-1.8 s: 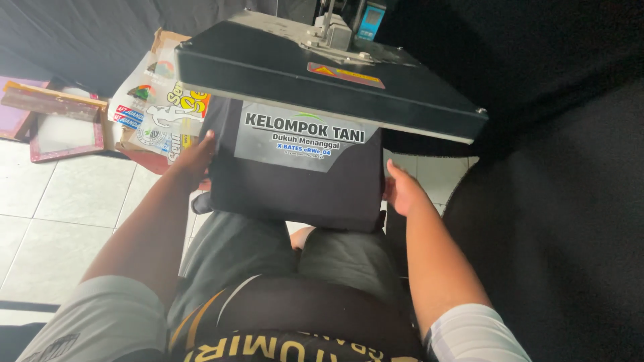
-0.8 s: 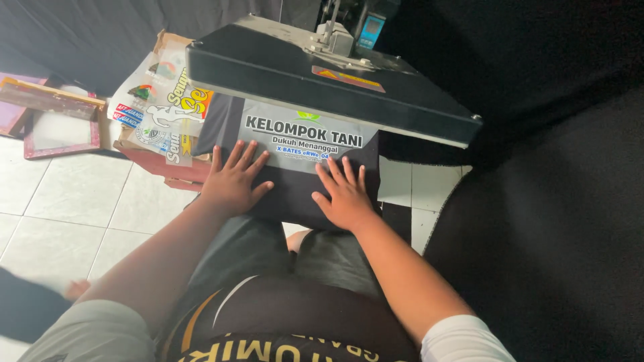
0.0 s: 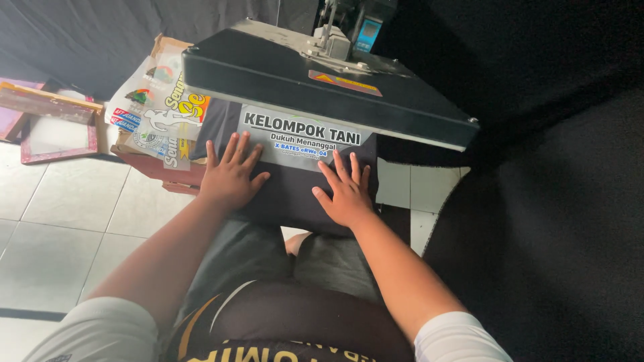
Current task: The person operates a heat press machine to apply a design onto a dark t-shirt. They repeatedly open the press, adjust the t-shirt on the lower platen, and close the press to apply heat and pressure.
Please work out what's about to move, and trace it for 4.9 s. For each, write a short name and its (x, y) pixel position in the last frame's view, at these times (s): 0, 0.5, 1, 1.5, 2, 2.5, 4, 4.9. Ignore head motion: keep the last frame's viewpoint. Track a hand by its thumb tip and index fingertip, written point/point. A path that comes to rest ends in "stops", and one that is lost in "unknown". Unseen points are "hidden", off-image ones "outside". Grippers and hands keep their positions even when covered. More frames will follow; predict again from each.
left hand: (269, 175)/(260, 148) (265, 173)/(259, 149) (270, 184)/(264, 155) (268, 185)/(262, 156) (267, 184)/(261, 155) (250, 178)/(228, 145) (190, 152)/(192, 163) (240, 177)/(218, 145)
right hand: (315, 191)/(321, 164) (315, 191)/(319, 165) (318, 193)/(321, 165) (318, 194)/(321, 167) (323, 193)/(331, 166) (344, 196)/(354, 170) (376, 169)/(375, 174) (351, 195)/(364, 169)

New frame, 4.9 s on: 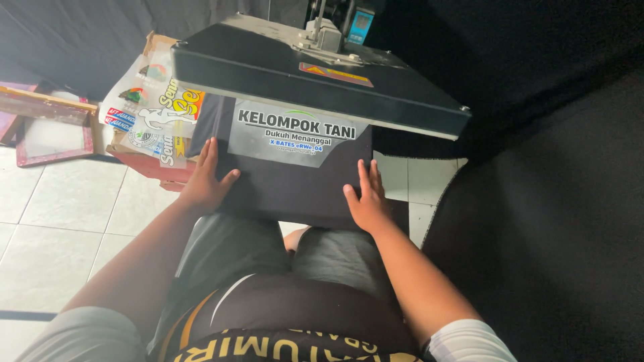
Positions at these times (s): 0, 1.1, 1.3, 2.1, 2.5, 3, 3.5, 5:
dark t-shirt with printed design: (292, 166) (217, 85) stops
black heat press upper platen with handle: (319, 68) (318, 83) (312, 98) (300, 127) (305, 121) stops
left hand: (236, 173)/(213, 141) (192, 76)/(177, 86) (189, 123)/(191, 119) (212, 163)/(201, 184) (258, 157)/(242, 125) (278, 154)/(274, 127) (276, 145)/(256, 98) (278, 153)/(270, 107)
right hand: (348, 188)/(361, 161) (440, 98)/(446, 125) (421, 135)/(429, 157) (374, 191)/(384, 203) (353, 174)/(365, 142) (330, 175)/(325, 145) (338, 157)/(355, 123) (337, 162)/(348, 126)

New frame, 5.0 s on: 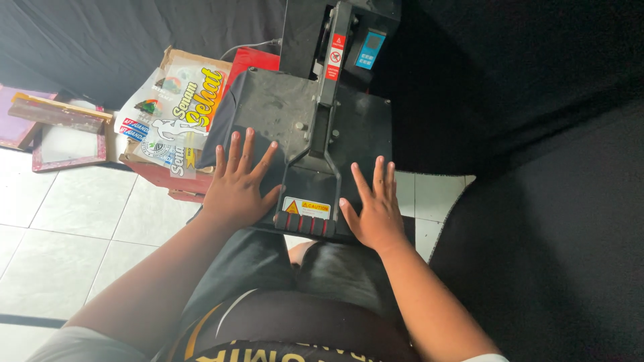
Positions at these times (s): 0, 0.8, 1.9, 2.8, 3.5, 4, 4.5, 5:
left hand: (281, 190)/(274, 143) (284, 189)/(277, 157) (282, 190)/(278, 158) (281, 189)/(278, 158) (282, 191)/(276, 159) (282, 196)/(275, 155) (286, 196)/(280, 162) (283, 199)/(276, 152)
right hand: (342, 201)/(355, 164) (342, 201)/(348, 173) (342, 202)/(347, 174) (342, 201)/(347, 172) (341, 209)/(345, 176) (341, 210)/(354, 171) (341, 210)/(347, 178) (342, 210)/(357, 171)

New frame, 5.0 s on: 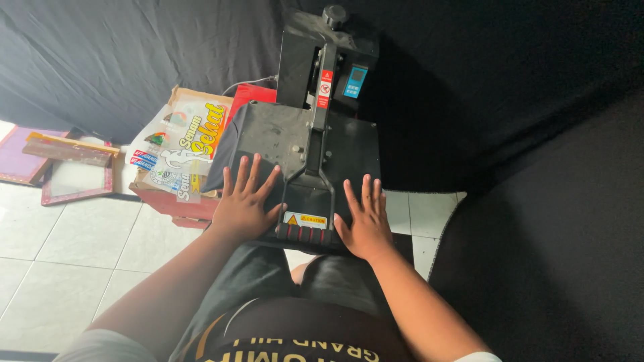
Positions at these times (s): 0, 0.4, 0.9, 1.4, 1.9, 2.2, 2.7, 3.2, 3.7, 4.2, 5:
left hand: (284, 207)/(277, 167) (283, 208)/(280, 179) (284, 205)/(277, 170) (283, 206)/(277, 166) (284, 204)/(279, 176) (285, 204)/(275, 163) (285, 207)/(280, 177) (284, 208)/(275, 167) (287, 209)/(281, 180) (286, 209)/(276, 169) (283, 209)/(279, 178)
right hand: (337, 216)/(348, 181) (334, 218)/(342, 188) (334, 216)/(345, 182) (335, 215)/(347, 179) (334, 215)/(343, 185) (336, 214)/(353, 177) (335, 217)/(342, 187) (337, 219)/(349, 182) (335, 219)/(339, 190) (336, 218)/(347, 181) (334, 218)/(337, 190)

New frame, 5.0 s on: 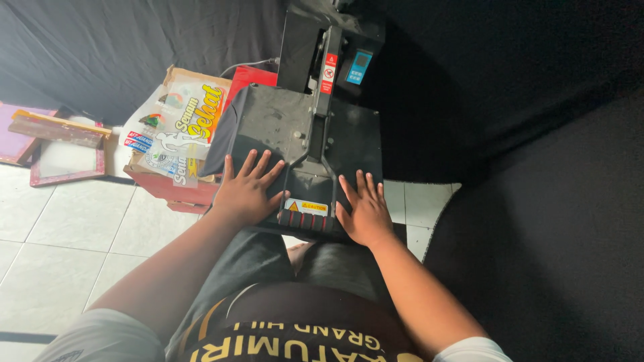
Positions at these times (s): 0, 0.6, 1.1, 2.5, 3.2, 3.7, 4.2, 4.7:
black heat press upper platen with handle: (307, 160) (304, 158) (306, 159) (303, 157) (307, 156) (308, 154) (329, 119) (331, 107)
left hand: (286, 195)/(282, 163) (253, 173)/(225, 170) (250, 198)/(235, 167) (267, 197)/(265, 169) (258, 191)/(262, 171) (228, 198)/(249, 187) (220, 104)/(247, 104) (181, 98)/(190, 84)
right hand: (337, 205)/(340, 177) (362, 184)/(375, 189) (364, 210)/(380, 188) (298, 221)/(308, 209) (379, 223)/(371, 203) (385, 221)/(371, 203) (446, 146)/(418, 142) (436, 166)/(449, 148)

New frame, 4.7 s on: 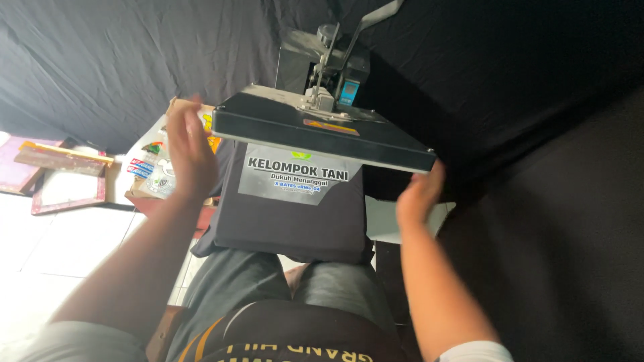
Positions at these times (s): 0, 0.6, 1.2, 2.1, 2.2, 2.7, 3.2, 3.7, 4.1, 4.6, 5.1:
left hand: (191, 113)/(199, 102) (272, 218)/(267, 195) (266, 227)/(266, 204) (216, 191)/(206, 195) (216, 193)/(207, 197) (205, 197)/(205, 195) (213, 180)/(201, 184) (260, 222)/(229, 188) (268, 231)/(266, 203) (247, 250)/(248, 217) (199, 165)/(194, 181)
right hand: (419, 173)/(429, 157) (321, 224)/(316, 204) (325, 235)/(318, 215) (365, 214)/(367, 218) (366, 212)/(368, 217) (373, 226)/(370, 223) (377, 212)/(383, 215) (345, 225)/(355, 205) (343, 230)/(346, 206) (354, 234)/(354, 215) (416, 176)/(411, 172)

